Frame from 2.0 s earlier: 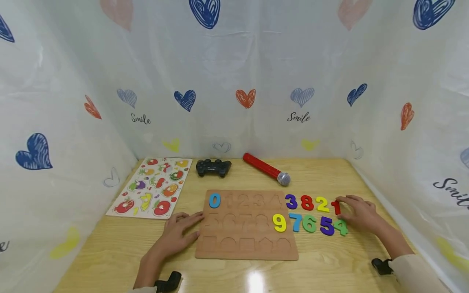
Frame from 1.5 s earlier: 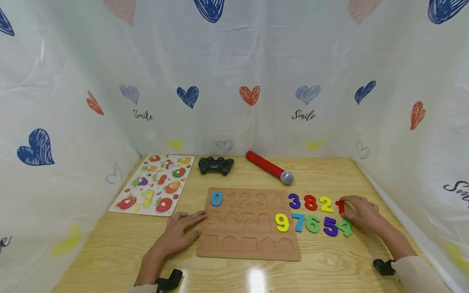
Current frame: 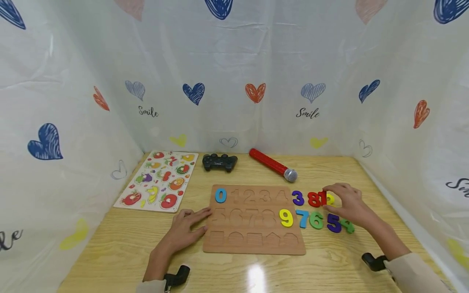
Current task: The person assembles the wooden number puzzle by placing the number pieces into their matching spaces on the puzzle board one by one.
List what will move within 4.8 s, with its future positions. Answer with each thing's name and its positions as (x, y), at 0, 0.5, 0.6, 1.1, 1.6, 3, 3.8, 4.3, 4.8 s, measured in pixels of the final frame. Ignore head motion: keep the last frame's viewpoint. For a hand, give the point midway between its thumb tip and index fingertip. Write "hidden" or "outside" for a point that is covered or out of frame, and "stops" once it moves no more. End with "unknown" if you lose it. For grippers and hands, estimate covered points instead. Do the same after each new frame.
red number 1 piece: (323, 198) (315, 197) (313, 196) (302, 196) (293, 195) (268, 195) (253, 194) (245, 195) (241, 194)
right hand: (323, 201) (314, 200) (312, 199) (302, 199) (293, 198) (268, 198) (253, 197) (244, 198) (239, 197)

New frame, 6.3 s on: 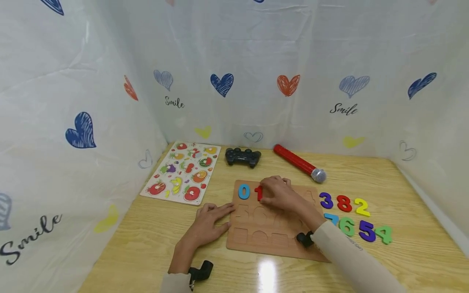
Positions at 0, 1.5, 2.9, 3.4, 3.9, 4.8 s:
right hand: (258, 195) (300, 197) (336, 203) (346, 205) (353, 206) (359, 208)

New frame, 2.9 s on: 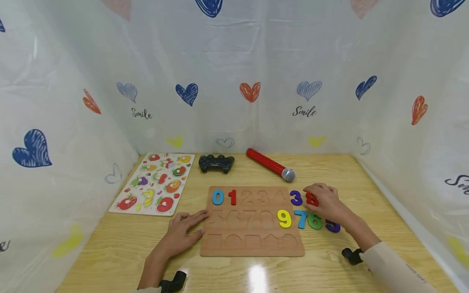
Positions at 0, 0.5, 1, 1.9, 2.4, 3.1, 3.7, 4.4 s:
yellow number 2 piece: (326, 200) (326, 200) (326, 200) (328, 200) (328, 199) (323, 197) (315, 196) (306, 194)
right hand: (303, 199) (312, 201) (319, 200) (325, 202) (325, 203) (321, 200) (314, 199) (304, 197)

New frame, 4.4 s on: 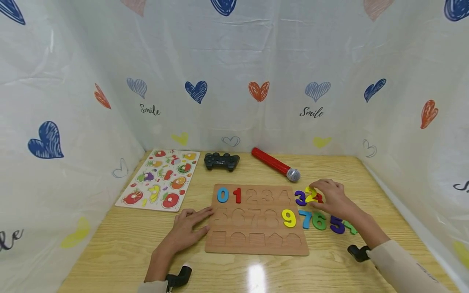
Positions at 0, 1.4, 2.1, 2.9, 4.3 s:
yellow number 2 piece: (311, 195) (292, 195) (283, 195) (271, 195) (254, 195)
right hand: (309, 197) (289, 199) (279, 199) (267, 198) (250, 198)

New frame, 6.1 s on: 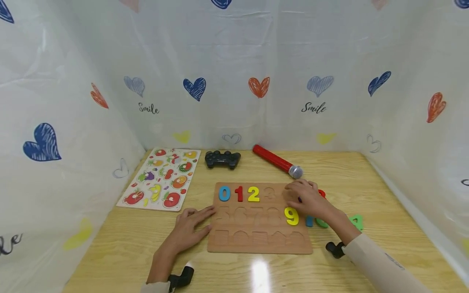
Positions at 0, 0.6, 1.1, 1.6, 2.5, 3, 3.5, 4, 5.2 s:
purple number 3 piece: (303, 194) (303, 194) (304, 195) (304, 194) (300, 193) (295, 193) (288, 194) (283, 192) (272, 192)
right hand: (285, 198) (299, 200) (301, 198) (302, 196) (298, 196) (293, 196) (286, 196) (279, 195) (268, 194)

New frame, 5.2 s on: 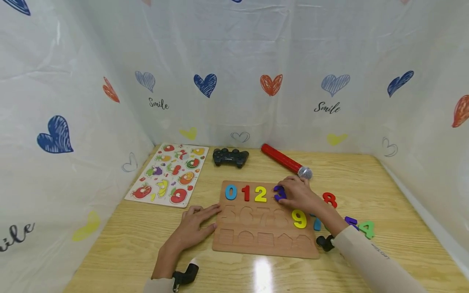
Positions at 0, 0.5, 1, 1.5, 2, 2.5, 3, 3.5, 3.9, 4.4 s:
right hand: (276, 196) (274, 197) (274, 197) (275, 197) (296, 198) (316, 207) (332, 214) (347, 222) (359, 227) (367, 230)

